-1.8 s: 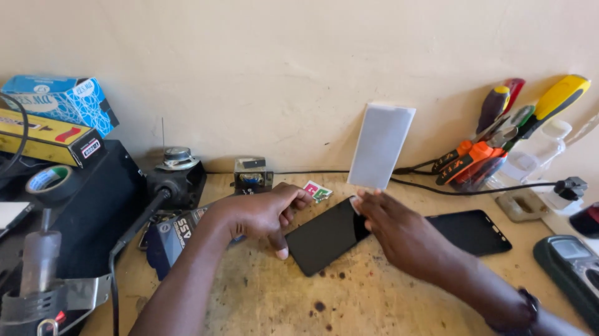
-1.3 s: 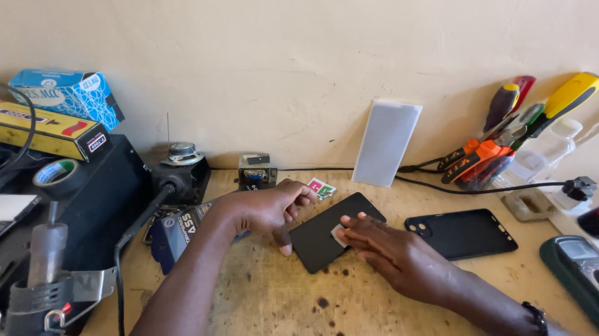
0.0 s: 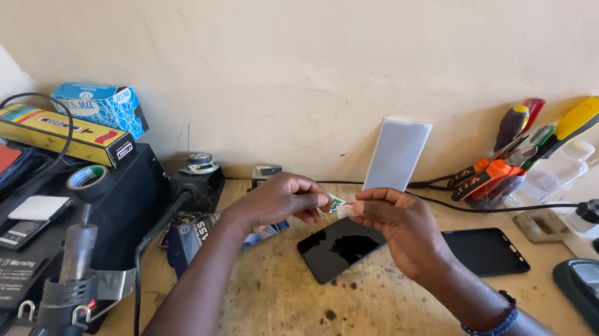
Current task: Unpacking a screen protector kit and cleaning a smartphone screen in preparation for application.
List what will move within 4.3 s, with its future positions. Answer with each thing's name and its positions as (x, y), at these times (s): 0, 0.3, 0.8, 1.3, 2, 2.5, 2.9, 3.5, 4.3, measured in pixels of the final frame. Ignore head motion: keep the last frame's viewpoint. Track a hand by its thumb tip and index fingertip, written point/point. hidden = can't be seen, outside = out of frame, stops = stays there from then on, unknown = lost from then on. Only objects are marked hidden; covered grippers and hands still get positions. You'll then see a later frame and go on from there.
small white wet wipe: (345, 211) (352, 199) (350, 199) (340, 191) (340, 193) (346, 189) (347, 190) (369, 222) (354, 230)
left hand: (329, 199)/(333, 207) (338, 197)/(340, 197) (341, 195)/(342, 192) (333, 185)/(335, 177) (331, 191)/(336, 183) (345, 193)/(344, 175) (340, 191)/(341, 179) (330, 190)/(333, 186) (344, 230)/(355, 221)
right hand: (359, 202)/(357, 199) (364, 193)/(365, 189) (360, 192)/(361, 187) (357, 182)/(355, 177) (343, 197)/(342, 186) (350, 187)/(352, 183) (345, 197)/(352, 178) (373, 224)/(371, 224) (411, 257)/(358, 235)

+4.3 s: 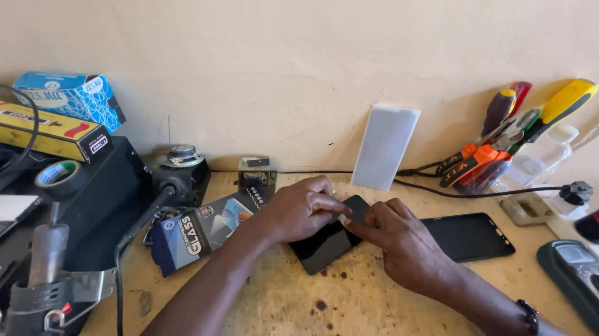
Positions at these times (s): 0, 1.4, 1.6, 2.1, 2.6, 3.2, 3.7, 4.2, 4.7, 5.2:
small white wet wipe: (343, 218) (321, 236) (321, 238) (326, 231) hidden hidden hidden hidden hidden hidden
left hand: (333, 219)/(344, 210) (286, 222)/(320, 240) (287, 225)/(321, 231) (295, 210)/(321, 212) (301, 188)/(304, 200) (295, 173)/(295, 183) (304, 168)/(273, 189) (303, 169)/(273, 187) (304, 170)/(277, 193) (305, 171)/(275, 188)
right hand: (400, 243)/(348, 224) (365, 257)/(322, 219) (360, 244)/(324, 219) (372, 244)/(337, 205) (369, 234)/(322, 213) (352, 225)/(326, 202) (375, 235)/(335, 194) (365, 267)/(305, 244) (386, 278)/(319, 249) (414, 256)/(359, 218)

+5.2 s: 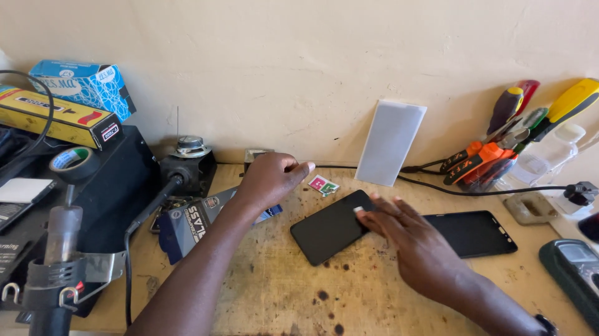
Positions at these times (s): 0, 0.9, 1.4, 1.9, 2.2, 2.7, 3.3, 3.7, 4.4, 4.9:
small white wet wipe: hidden (380, 209) (394, 198) (409, 186) stops
green wipe sachet: (328, 188) (328, 188) (328, 188) (330, 172) (331, 162) (331, 175) (319, 179) (304, 183) stops
pink wipe sachet: (318, 183) (318, 183) (318, 183) (319, 169) (319, 160) (322, 172) (306, 148) (321, 155) stops
left hand: (311, 164)/(281, 180) (309, 168)/(304, 183) (310, 168)/(315, 167) (318, 154)/(325, 151) (315, 154)/(321, 151) (321, 164)/(327, 166) (300, 140)/(306, 139) (314, 151)/(322, 143) stops
right hand: (417, 250)/(363, 211) (384, 215)/(378, 203) (382, 169)/(376, 174) (328, 173)/(331, 174) (339, 156)/(333, 155) (326, 163)/(324, 162) (321, 168)/(320, 159) (329, 155)/(327, 154) (328, 157)/(324, 160) (331, 158)/(327, 160)

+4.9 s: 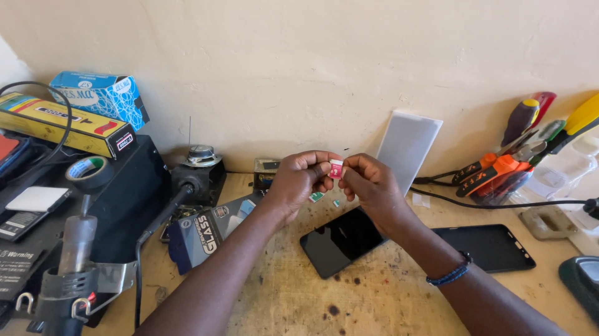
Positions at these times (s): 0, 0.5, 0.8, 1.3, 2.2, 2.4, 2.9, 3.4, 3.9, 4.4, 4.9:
pink wipe sachet: (336, 170) (337, 168) (338, 170) (340, 171) (335, 197) stops
left hand: (330, 165)/(337, 156) (329, 163)/(337, 154) (331, 162)/(342, 151) (334, 165)/(344, 155) (336, 165)/(340, 165) (337, 165)/(340, 167) (338, 163)/(341, 166) (339, 165)/(343, 166) (336, 165)/(339, 167) (335, 168)/(340, 168) (341, 164)/(347, 154)
right hand: (343, 170)/(339, 173) (343, 173)/(343, 170) (336, 172)/(340, 167) (344, 172)/(348, 172) (346, 165)/(345, 161) (345, 167)/(346, 162) (348, 165)/(346, 159) (347, 167)/(346, 161) (343, 169)/(348, 157) (348, 169)/(353, 163) (350, 165)/(354, 155)

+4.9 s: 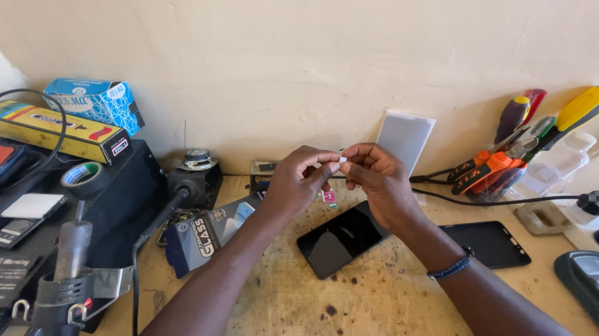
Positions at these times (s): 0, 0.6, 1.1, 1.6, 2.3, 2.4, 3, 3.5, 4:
small white dry wipe: (342, 161) (340, 164) (330, 163) (333, 163) (334, 163) (337, 163) (341, 171) (361, 195) (370, 211)
left hand: (333, 164)/(339, 154) (334, 168)/(337, 159) (328, 165)/(330, 158) (331, 167)/(332, 164) (332, 165)/(334, 164) (333, 165)/(334, 161) (342, 177)/(341, 171) (336, 182)/(338, 175) (350, 203)/(363, 207)
right hand: (343, 165)/(346, 155) (347, 162)/(344, 158) (338, 171)/(338, 164) (338, 168)/(341, 162) (340, 165)/(334, 169) (342, 165)/(335, 169) (346, 172)/(342, 174) (363, 196)/(365, 200) (369, 207)/(381, 212)

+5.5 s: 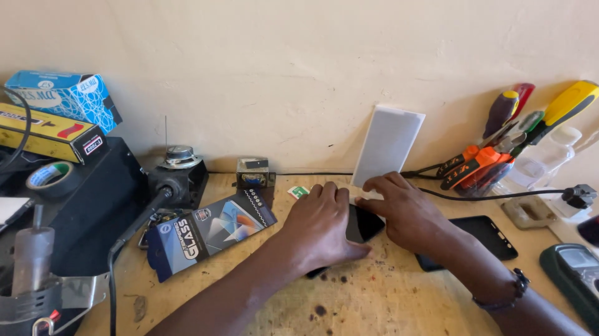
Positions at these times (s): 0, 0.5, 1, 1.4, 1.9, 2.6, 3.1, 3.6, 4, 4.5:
black smartphone: (358, 229) (329, 252) (322, 245) stops
small white dry wipe: hidden hidden (330, 206) (339, 200) (348, 215) (301, 264) (312, 234) (337, 238) (332, 272) (353, 217)
left hand: (374, 251)/(342, 200) (365, 233)/(313, 193) (312, 181)/(318, 178) (317, 200)/(330, 200) (305, 181)/(318, 181) (303, 177)/(320, 179) (305, 178)/(320, 181) stops
right hand: (388, 202)/(358, 206) (371, 200)/(335, 207) (368, 212)/(331, 211) (375, 203)/(344, 205) (371, 219)/(352, 225) (341, 264)/(304, 263) (349, 238)/(318, 238) (370, 230)/(335, 240) (364, 275)/(348, 283) (376, 223)/(361, 228)

